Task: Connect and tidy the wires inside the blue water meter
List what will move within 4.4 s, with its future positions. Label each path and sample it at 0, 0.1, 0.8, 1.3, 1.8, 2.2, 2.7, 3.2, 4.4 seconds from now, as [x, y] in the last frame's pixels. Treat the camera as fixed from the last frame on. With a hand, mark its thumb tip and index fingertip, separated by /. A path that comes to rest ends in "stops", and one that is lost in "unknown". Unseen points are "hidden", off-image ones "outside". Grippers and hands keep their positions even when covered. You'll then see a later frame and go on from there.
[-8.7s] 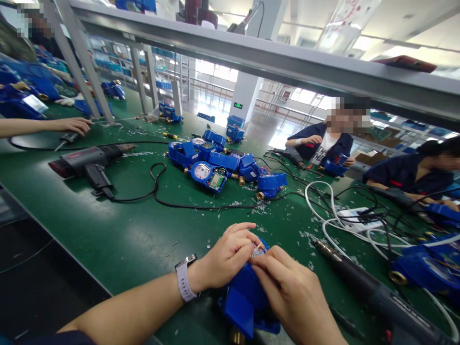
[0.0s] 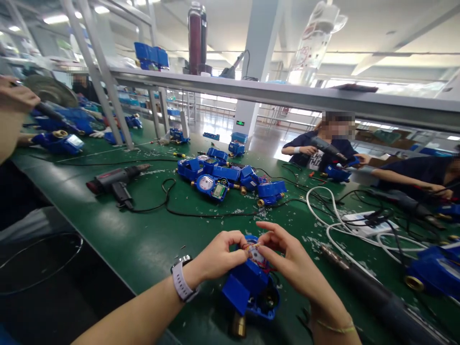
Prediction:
left hand: [249, 254]/[246, 258] [250, 253]/[246, 258] [252, 254]/[248, 258] [251, 254]/[249, 256] [254, 252]/[254, 253] [251, 252]/[256, 252] [251, 253]/[253, 256] [245, 243]/[246, 252] [254, 251]/[254, 260]
right hand: [260, 246]/[256, 226] [260, 244]/[255, 226] [254, 247]/[250, 254] [261, 251]/[256, 250] [258, 250]/[257, 255] [256, 251]/[255, 256] [257, 250]/[262, 257] [258, 247]/[258, 253] [259, 251]/[256, 257]

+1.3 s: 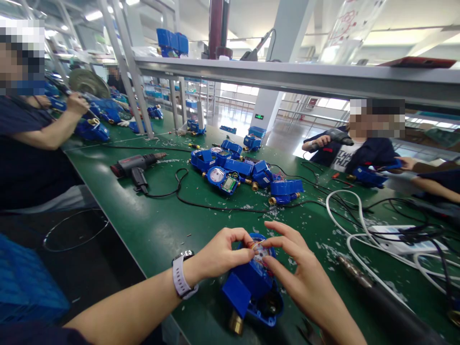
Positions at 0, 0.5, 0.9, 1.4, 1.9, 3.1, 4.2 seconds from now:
left hand: [256, 253]/[253, 255] [258, 252]/[258, 253] [256, 251]/[261, 252] [255, 252]/[257, 255] [250, 241]/[250, 250] [259, 251]/[259, 260] [262, 250]/[259, 256]
right hand: [266, 253]/[262, 251] [264, 251]/[261, 256] [261, 251]/[259, 256] [261, 250]/[267, 258] [263, 247]/[263, 254] stops

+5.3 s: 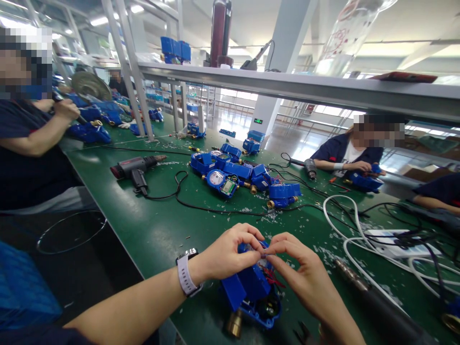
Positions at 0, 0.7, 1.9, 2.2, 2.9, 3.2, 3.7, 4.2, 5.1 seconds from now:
left hand: [263, 256]/[264, 260] [264, 257]/[262, 263] [262, 258]/[260, 262] [262, 259]/[258, 261] [262, 257]/[256, 260] [262, 257]/[256, 260] [262, 255]/[261, 252] [262, 251]/[260, 253] [252, 255]/[257, 246]
right hand: [268, 254]/[265, 258] [268, 253]/[264, 259] [264, 252]/[265, 265] [264, 253]/[265, 266] [264, 254]/[261, 265] [263, 254]/[260, 261] [267, 253]/[265, 263] stops

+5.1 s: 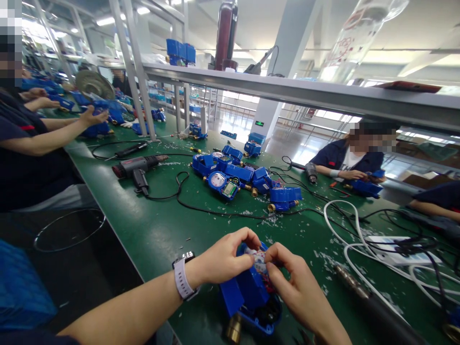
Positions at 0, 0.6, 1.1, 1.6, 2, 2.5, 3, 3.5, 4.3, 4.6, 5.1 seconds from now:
blue water meter with open lid and wires: [251, 292] [251, 292] [250, 292] [250, 291] [250, 290] [250, 291] [252, 291] [252, 289] [250, 290] [250, 291] [247, 280]
left hand: [254, 259]/[259, 251] [256, 260]/[249, 262] [255, 249]/[255, 266] [251, 243]/[261, 249] [254, 239]/[263, 252] [253, 239]/[260, 243] [257, 242]/[264, 262] [251, 247]/[252, 261] [258, 297]/[256, 278] [263, 311]/[263, 289] [248, 296]/[251, 279]
right hand: [269, 262]/[268, 272] [261, 263]/[259, 273] [255, 260]/[253, 269] [253, 249]/[255, 263] [253, 253]/[254, 265] [251, 248]/[254, 262] [282, 234]/[278, 250] [271, 271]/[268, 268] [259, 276]/[254, 278] [270, 285]/[264, 293] [280, 286]/[266, 293]

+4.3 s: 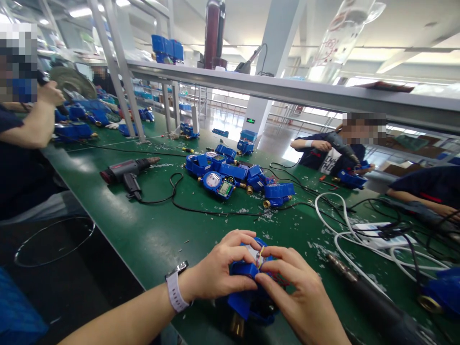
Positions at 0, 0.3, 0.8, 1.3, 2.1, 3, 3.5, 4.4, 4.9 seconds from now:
blue water meter with open lid and wires: [252, 286] [252, 286] [248, 276] [246, 273] [235, 274] [231, 269] [229, 268] [243, 273] [247, 277]
left hand: [260, 292]/[256, 273] [265, 304]/[264, 283] [250, 291]/[252, 275] [241, 273]/[242, 270] [242, 249]/[242, 251] [242, 251]/[242, 260] [241, 248]/[236, 263] [240, 273]/[242, 269] [245, 286]/[248, 275]
right hand: [259, 272]/[254, 274] [270, 279]/[265, 287] [279, 279]/[267, 287] [251, 296]/[259, 284] [245, 302]/[253, 285] [267, 255]/[263, 259] [246, 252]/[240, 257] [271, 260]/[273, 259] [255, 284]/[250, 279]

